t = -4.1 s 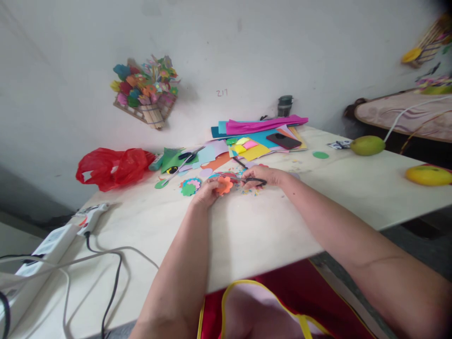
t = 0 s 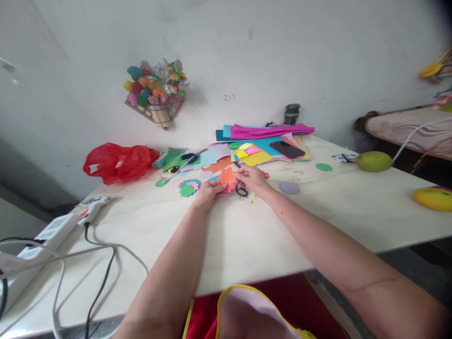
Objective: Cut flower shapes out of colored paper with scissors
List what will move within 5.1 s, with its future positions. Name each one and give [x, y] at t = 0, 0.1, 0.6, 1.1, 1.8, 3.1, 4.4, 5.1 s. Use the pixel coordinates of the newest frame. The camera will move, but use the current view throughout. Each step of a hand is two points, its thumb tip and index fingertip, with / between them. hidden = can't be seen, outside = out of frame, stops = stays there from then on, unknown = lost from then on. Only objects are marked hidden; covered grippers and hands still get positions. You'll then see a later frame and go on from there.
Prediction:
black-handled scissors: [240, 186] [240, 186] [240, 186] [240, 186] [234, 181] [233, 172] [243, 166] [233, 171]
orange paper flower: [227, 177] [228, 174] [216, 172] [176, 196] stops
red paper flower: [228, 187] [228, 186] [181, 171] [187, 171] [206, 176] [223, 187] [223, 179] [219, 180]
left hand: [231, 185]/[226, 186] [231, 185]/[227, 186] [177, 167]/[182, 173] [181, 167]/[183, 172] [204, 168]/[203, 172] [224, 177]/[221, 182] [222, 178]/[217, 182] [221, 179]/[217, 180]
right hand: [229, 173]/[236, 177] [231, 169]/[237, 174] [221, 171]/[224, 174] [201, 182]/[200, 184] [243, 188]/[239, 181] [224, 183]/[227, 175] [231, 171]/[238, 166] [221, 178]/[228, 173]

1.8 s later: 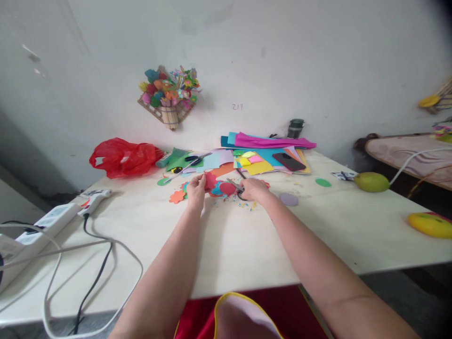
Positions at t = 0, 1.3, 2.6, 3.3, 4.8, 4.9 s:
black-handled scissors: [238, 187] [240, 179] [249, 174] [240, 178] [244, 188] [244, 188]
red paper flower: [209, 180] [224, 192] [225, 185] [221, 184] [221, 188] [220, 188]
left hand: [208, 172]/[206, 176] [227, 182]/[222, 186] [224, 183]/[219, 187] stops
right hand: [243, 195]/[240, 188] [226, 188]/[230, 181] [233, 177]/[240, 173] [223, 183]/[230, 178] [232, 193]/[241, 197] [232, 194]/[241, 198]

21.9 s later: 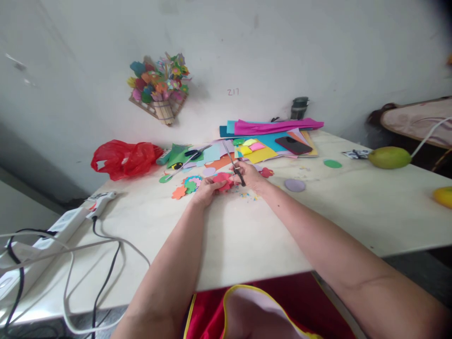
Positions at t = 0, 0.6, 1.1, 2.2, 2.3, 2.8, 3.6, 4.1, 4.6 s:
black-handled scissors: [235, 168] [234, 169] [237, 174] [235, 178] stops
left hand: [230, 183]/[225, 184] [225, 178]/[222, 178] [221, 175]/[219, 176] stops
right hand: [229, 179]/[231, 170] [226, 180]/[230, 172] [230, 177]/[237, 181] [229, 184]/[237, 186] stops

